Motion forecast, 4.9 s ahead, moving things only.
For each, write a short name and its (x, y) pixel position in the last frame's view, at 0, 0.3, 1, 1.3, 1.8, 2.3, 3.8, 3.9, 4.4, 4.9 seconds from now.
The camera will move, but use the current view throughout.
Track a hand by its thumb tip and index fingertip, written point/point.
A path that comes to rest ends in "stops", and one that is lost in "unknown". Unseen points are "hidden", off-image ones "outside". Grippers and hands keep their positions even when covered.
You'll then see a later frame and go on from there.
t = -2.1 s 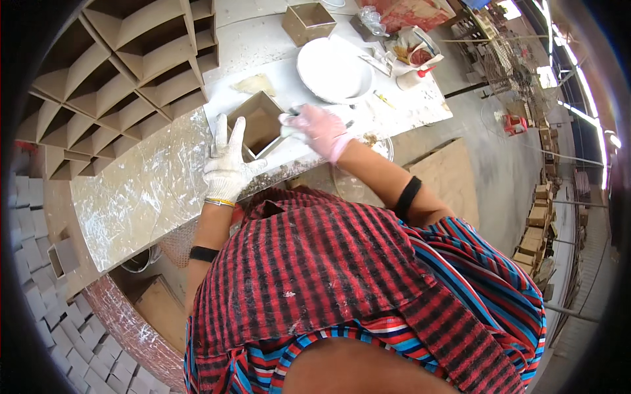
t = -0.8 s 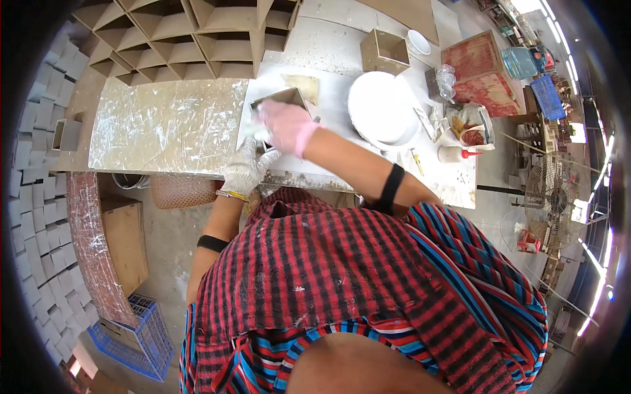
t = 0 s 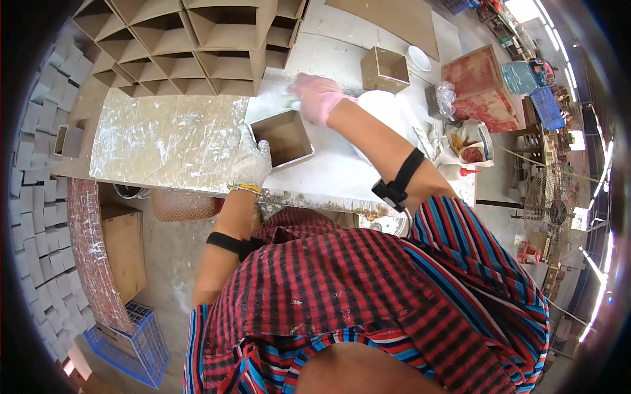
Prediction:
open-top brown fibreboard box: (282, 140) (278, 141) (273, 141) (281, 141) (264, 141) (269, 137) (253, 77) (261, 78) (285, 91) (278, 97)
pale green paint cloth: (291, 101) (284, 107) (375, 130) (375, 132) (413, 148) (380, 149) (260, 132) (283, 119) (357, 88) (303, 121)
left hand: (261, 143)/(241, 123) (260, 144)/(239, 124) (255, 142)/(234, 124) (264, 137)/(244, 116) (280, 141)/(280, 140) (265, 133)/(267, 120) (229, 84)/(257, 76) (239, 84)/(267, 76) (253, 77)/(284, 70) (273, 86)/(301, 83)
right hand: (292, 107)/(277, 99) (291, 113)/(282, 102) (381, 139)/(380, 127) (382, 139)/(381, 127) (416, 138)/(408, 125) (379, 136)/(377, 120) (277, 145)/(262, 101) (290, 134)/(286, 91) (344, 100)/(349, 67) (330, 132)/(300, 108)

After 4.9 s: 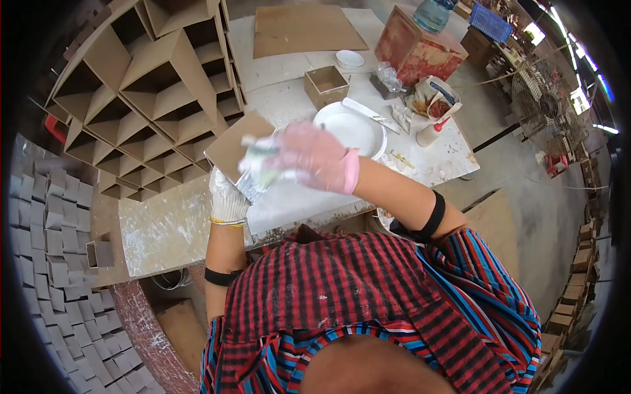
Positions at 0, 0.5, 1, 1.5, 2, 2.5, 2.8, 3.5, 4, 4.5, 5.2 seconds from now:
open-top brown fibreboard box: (243, 155) (249, 156) (263, 188) (266, 193) (261, 161) (259, 168) (262, 175) (274, 188) (281, 185) (275, 174) (255, 168)
pale green paint cloth: (260, 163) (251, 192) (234, 185) (229, 183) (239, 190) (235, 184) (245, 96) (240, 185) (235, 171) (274, 104) (263, 130)
left hand: (235, 149)/(253, 137) (246, 160)/(262, 153) (236, 165)/(253, 159) (230, 154)/(249, 148) (222, 140)/(246, 131) (214, 144)/(237, 134) (217, 151)/(239, 141) (237, 157)/(250, 153) (241, 160)/(256, 158) (234, 165)/(249, 157) (238, 162)/(251, 150)
right hand: (285, 160)/(253, 155) (270, 184)/(249, 181) (255, 190)/(224, 187) (249, 178)/(217, 164) (259, 194)/(229, 175) (258, 176)/(224, 182) (263, 118)/(241, 110) (262, 175)/(227, 166) (251, 173)/(225, 156) (271, 101)/(268, 64) (265, 141)/(245, 108)

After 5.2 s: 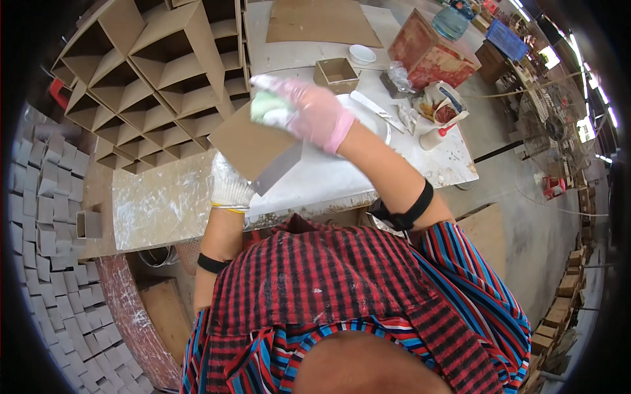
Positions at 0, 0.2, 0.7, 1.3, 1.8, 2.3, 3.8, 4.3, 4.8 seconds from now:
open-top brown fibreboard box: (256, 148) (249, 133) (246, 136) (254, 147) (263, 156) (271, 161) (252, 147) stops
pale green paint cloth: (269, 108) (226, 175) (285, 115) (268, 150) (253, 118) (253, 106) (287, 95) (257, 126) (239, 173)
left hand: (239, 139)/(254, 129) (239, 139)/(252, 128) (220, 125)/(241, 111) (235, 129)/(256, 123) (235, 143)/(254, 134) (237, 142)/(257, 137) (223, 138)/(241, 129) (224, 141)/(239, 136) (240, 135)/(251, 126)
right hand: (270, 121)/(254, 85) (243, 169)/(216, 142) (282, 132)/(273, 101) (283, 149)/(257, 116) (261, 132)/(235, 92) (255, 132)/(230, 94) (291, 89)/(292, 62) (264, 146)/(238, 106) (254, 163)/(216, 137)

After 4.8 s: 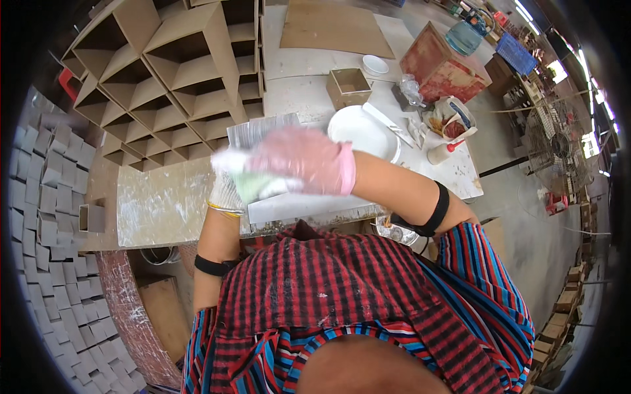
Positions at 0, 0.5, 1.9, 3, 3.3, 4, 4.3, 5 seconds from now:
open-top brown fibreboard box: (266, 156) (269, 170) (273, 183) (291, 186) (291, 186) (275, 182) (281, 176) (275, 166)
pale green paint cloth: (252, 184) (249, 112) (247, 112) (238, 146) (236, 145) (253, 166) (274, 96) (286, 89)
left hand: (252, 143)/(263, 134) (245, 144)/(261, 138) (240, 159)/(256, 156) (263, 154)/(275, 150) (261, 151)/(273, 146) (251, 154)/(267, 150) (256, 159)/(270, 153) (242, 161)/(261, 150)
right hand: (268, 174)/(232, 148) (259, 127)/(245, 75) (242, 125)/(241, 84) (250, 153)/(223, 114) (241, 158)/(218, 108) (259, 170)/(239, 122) (268, 115)/(266, 65) (287, 83)/(288, 53)

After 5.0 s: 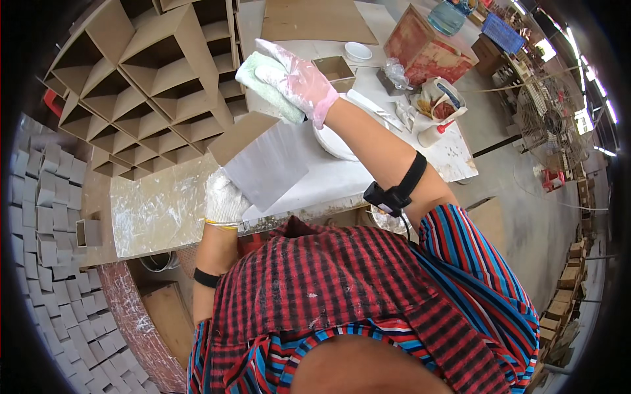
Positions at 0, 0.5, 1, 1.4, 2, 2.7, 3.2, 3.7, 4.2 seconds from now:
open-top brown fibreboard box: (260, 162) (244, 154) (232, 149) (232, 146) (235, 152) (251, 168) (251, 175) (277, 171) (266, 183)
pale green paint cloth: (262, 83) (256, 130) (253, 143) (274, 125) (266, 160) (252, 126) (234, 181) (223, 120) (225, 171)
left hand: (226, 161)/(244, 148) (231, 144)/(239, 130) (231, 145)/(236, 128) (220, 139)/(235, 123) (249, 146)/(248, 129) (252, 157)/(256, 144) (257, 165)/(259, 147) (241, 159)/(253, 152) (236, 156)/(249, 147)
right hand: (262, 76)/(261, 47) (263, 137)/(244, 110) (259, 157)/(245, 135) (275, 141)/(263, 119) (274, 159)/(251, 136) (265, 139)/(243, 122) (248, 178)/(220, 164) (221, 147)/(204, 131) (245, 175)/(221, 162)

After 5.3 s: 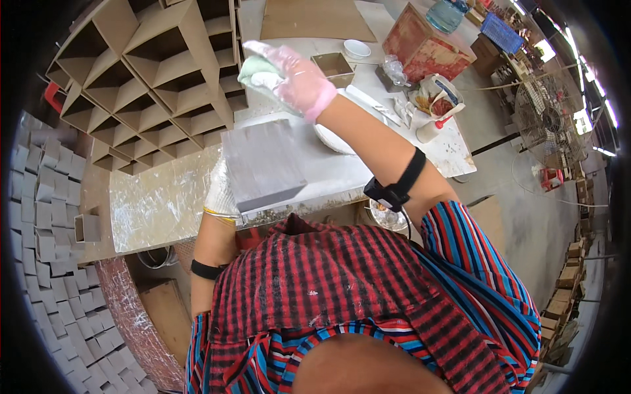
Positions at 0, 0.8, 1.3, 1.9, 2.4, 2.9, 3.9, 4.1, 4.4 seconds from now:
open-top brown fibreboard box: (262, 165) (260, 169) (270, 175) (268, 169) (266, 161) (254, 149) (236, 134) (241, 136) (247, 146)
pale green paint cloth: (256, 74) (240, 142) (216, 161) (234, 113) (265, 95) (275, 131) (283, 123) (282, 144) (273, 132)
left hand: (235, 150)/(248, 141) (243, 148)/(256, 139) (229, 151)/(244, 147) (236, 147)/(251, 144) (236, 155)/(248, 144) (239, 136)/(252, 123) (210, 130)/(229, 114) (210, 130)/(235, 113) (211, 129)/(242, 114)
right hand: (259, 88)/(248, 53) (245, 149)/(222, 112) (225, 167)/(197, 133) (235, 130)/(221, 89) (262, 86)/(254, 65) (276, 141)/(263, 114) (283, 132)/(280, 110) (287, 149)/(277, 129) (279, 142)/(264, 121)

